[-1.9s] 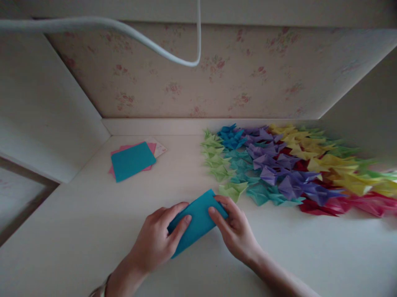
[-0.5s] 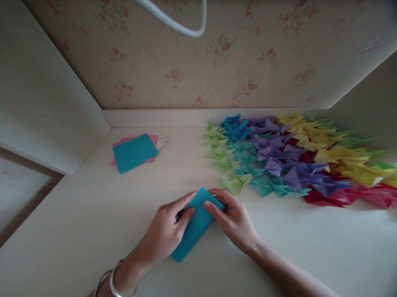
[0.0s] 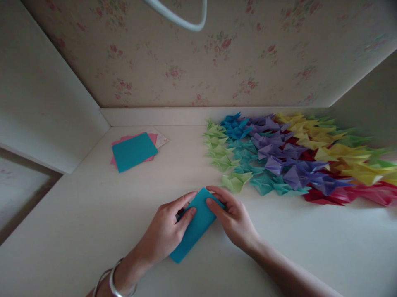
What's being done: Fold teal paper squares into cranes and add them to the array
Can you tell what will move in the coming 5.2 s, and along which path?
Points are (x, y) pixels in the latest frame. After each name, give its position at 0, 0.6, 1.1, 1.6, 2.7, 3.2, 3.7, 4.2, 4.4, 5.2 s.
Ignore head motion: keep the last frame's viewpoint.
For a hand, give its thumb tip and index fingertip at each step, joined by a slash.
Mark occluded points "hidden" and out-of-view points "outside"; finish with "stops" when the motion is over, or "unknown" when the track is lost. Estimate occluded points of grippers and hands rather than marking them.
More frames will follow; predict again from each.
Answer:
folded teal paper sheet: (196, 224) (195, 224) (194, 226) (194, 226) (200, 231) (203, 223) (200, 212) (200, 210) (203, 205) (208, 201)
left hand: (196, 209)/(201, 193) (196, 209)/(202, 192) (195, 210)/(201, 194) (195, 209)/(202, 194) (200, 219)/(206, 198) (198, 213)/(204, 194) (193, 206)/(196, 187) (191, 204)/(193, 186) (193, 200)/(195, 181) (197, 200)/(201, 179)
right hand: (208, 200)/(205, 191) (209, 201)/(206, 192) (209, 200)/(202, 194) (208, 200)/(201, 190) (209, 196)/(205, 193) (215, 190)/(213, 187) (220, 185)/(216, 183) (219, 186)/(210, 192) (220, 185)/(212, 194) (217, 182)/(213, 190)

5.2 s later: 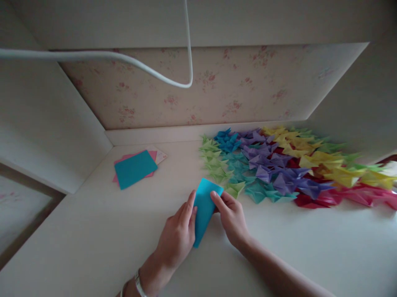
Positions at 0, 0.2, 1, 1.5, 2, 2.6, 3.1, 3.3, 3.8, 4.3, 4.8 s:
folded teal paper sheet: (205, 210) (206, 212) (204, 211) (199, 205) (205, 212) (199, 208) (197, 205) (199, 207) (202, 212) (192, 202) (195, 205)
left hand: (195, 211)/(197, 189) (195, 214)/(198, 192) (195, 211)/(197, 192) (188, 204)/(186, 188) (195, 211)/(196, 193) (188, 205)/(187, 190) (186, 204)/(184, 188) (189, 205)/(187, 189) (193, 210)/(194, 193) (182, 202)/(180, 187) (186, 201)/(184, 188)
right hand: (212, 191)/(209, 200) (207, 197)/(205, 201) (216, 189)/(214, 203) (194, 214)/(194, 222) (215, 190)/(211, 203) (198, 207)/(200, 226) (192, 220)/(192, 238) (202, 204)/(202, 221) (215, 190)/(210, 201) (188, 230)/(194, 242) (196, 212)/(200, 231)

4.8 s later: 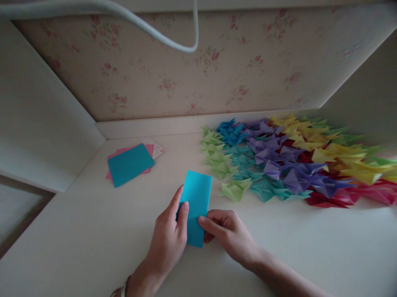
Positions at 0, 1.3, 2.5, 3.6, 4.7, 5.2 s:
folded teal paper sheet: (195, 207) (195, 206) (205, 214) (199, 197) (195, 222) (195, 218)
left hand: (186, 203)/(183, 187) (184, 205)/(180, 187) (197, 214)/(196, 193) (191, 204)/(193, 212) (188, 201)/(195, 198) (189, 204)/(190, 194)
right hand: (197, 216)/(201, 237) (197, 219)/(197, 234) (223, 186)/(219, 197) (203, 208)/(199, 214) (201, 218)/(210, 232) (205, 211)/(205, 215)

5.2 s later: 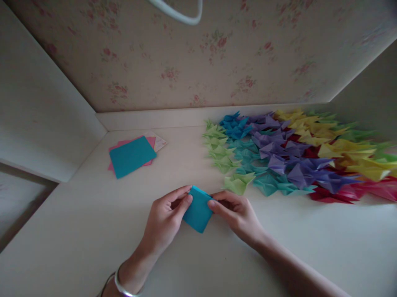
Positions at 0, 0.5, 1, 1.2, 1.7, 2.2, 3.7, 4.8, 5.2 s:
folded teal paper sheet: (198, 210) (199, 208) (199, 212) (199, 213) (199, 214) (198, 213) (198, 208) (195, 222) (198, 217)
left hand: (192, 196)/(193, 187) (192, 195)/(190, 185) (194, 196)/(192, 186) (193, 195)/(194, 191) (192, 195)/(193, 189) (190, 195)/(193, 194) (185, 191)/(187, 190) (190, 195)/(190, 202) (189, 193)/(189, 201)
right hand: (209, 203)/(208, 207) (211, 197)/(207, 197) (209, 199)/(206, 203) (209, 199)/(207, 202) (210, 196)/(207, 199) (210, 197)/(208, 201) (207, 202)/(212, 218) (205, 207)/(204, 217) (209, 195)/(208, 205)

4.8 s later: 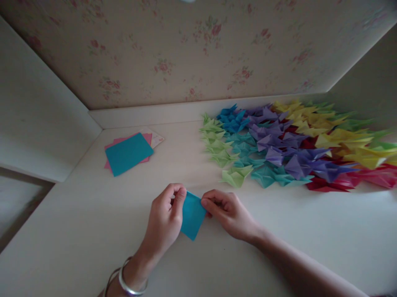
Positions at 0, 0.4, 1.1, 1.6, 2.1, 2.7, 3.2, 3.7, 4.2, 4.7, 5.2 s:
folded teal paper sheet: (193, 215) (195, 211) (216, 214) (186, 187) (183, 184) (184, 179) (188, 180) (190, 181) (190, 182) (189, 183) (192, 177)
left hand: (187, 190)/(188, 197) (186, 188)/(187, 196) (197, 205)/(203, 195) (185, 190)/(187, 207) (181, 188)/(185, 206) (178, 191)/(167, 195) (191, 200)/(194, 199) (192, 199)/(190, 189) (190, 196)/(188, 189) (192, 200)/(190, 192) (190, 199)/(190, 197)
right hand: (202, 201)/(202, 210) (206, 189)/(206, 199) (212, 183)/(211, 187) (214, 180)/(207, 176) (207, 205)/(200, 203) (207, 191)/(203, 196) (212, 190)/(210, 196) (210, 188)/(210, 192) (209, 192)/(212, 195) (209, 189)/(212, 195) (212, 187)/(214, 191)

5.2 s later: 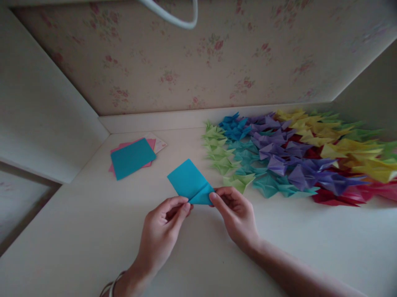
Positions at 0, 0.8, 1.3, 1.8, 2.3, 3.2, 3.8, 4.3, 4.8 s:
left hand: (189, 206)/(189, 204) (187, 201)/(176, 190) (181, 198)/(175, 187) (187, 205)/(187, 197) (185, 204)/(184, 195) (183, 201)/(183, 194) (183, 202)/(180, 196) (189, 205)/(190, 208) (191, 204)/(191, 212)
right hand: (211, 194)/(214, 198) (209, 195)/(212, 196) (209, 194)/(211, 193) (210, 195)/(210, 192) stops

